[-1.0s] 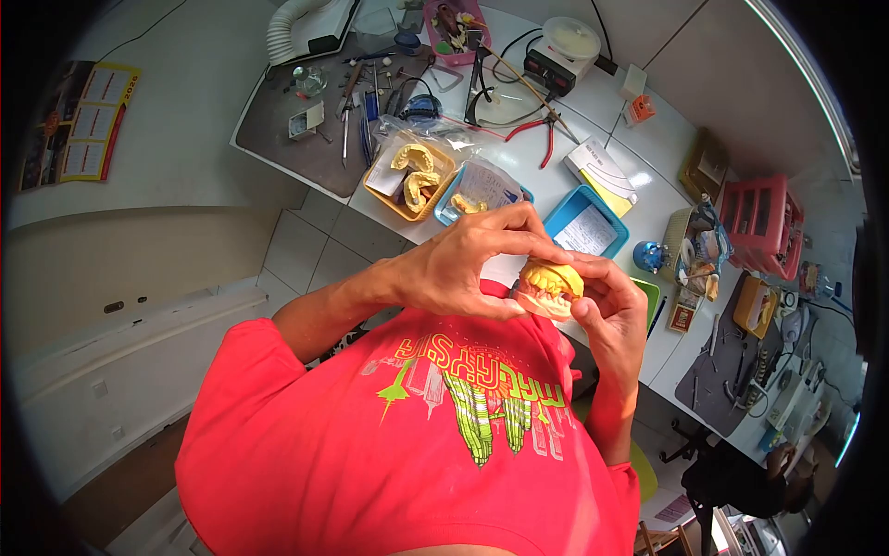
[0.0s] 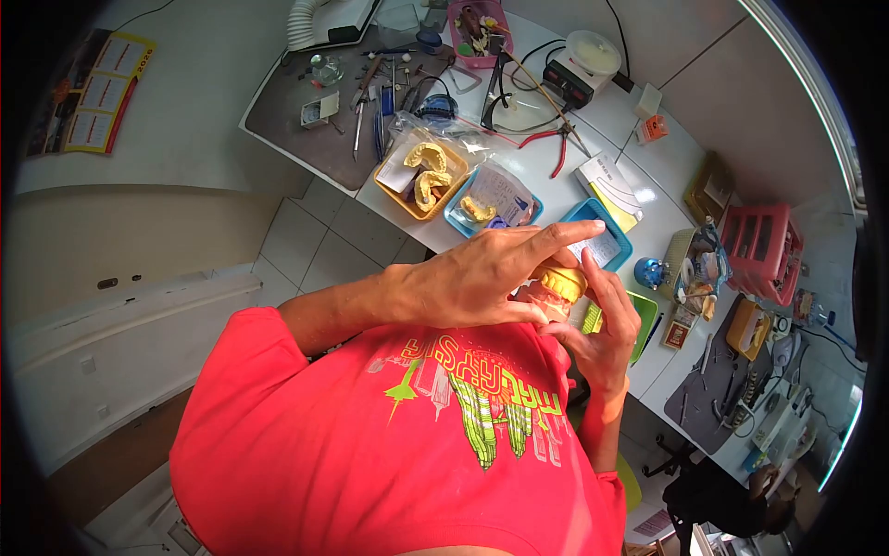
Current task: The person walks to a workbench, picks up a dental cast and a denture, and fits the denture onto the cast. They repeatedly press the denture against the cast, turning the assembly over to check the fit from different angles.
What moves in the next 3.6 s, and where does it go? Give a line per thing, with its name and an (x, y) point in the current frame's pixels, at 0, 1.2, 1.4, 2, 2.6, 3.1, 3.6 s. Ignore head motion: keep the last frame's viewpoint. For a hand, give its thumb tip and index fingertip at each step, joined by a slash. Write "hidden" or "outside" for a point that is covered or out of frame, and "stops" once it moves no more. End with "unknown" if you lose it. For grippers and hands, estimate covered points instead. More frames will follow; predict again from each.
yellow and pink dental casts with denture: (554, 291) (567, 296) (576, 288) (576, 259) (583, 260) (572, 277) (568, 290)
left hand: (548, 321)/(600, 224) (548, 313)/(588, 262) (560, 318)/(582, 246) (567, 308)/(551, 235) (571, 282)/(566, 218) (556, 285)/(561, 239) (560, 288)/(557, 261)
right hand: (535, 332)/(585, 251) (562, 317)/(594, 259) (564, 314)/(603, 258) (559, 294)/(612, 241) (592, 289)/(603, 258) (589, 295)/(582, 246) (588, 300)/(577, 262)

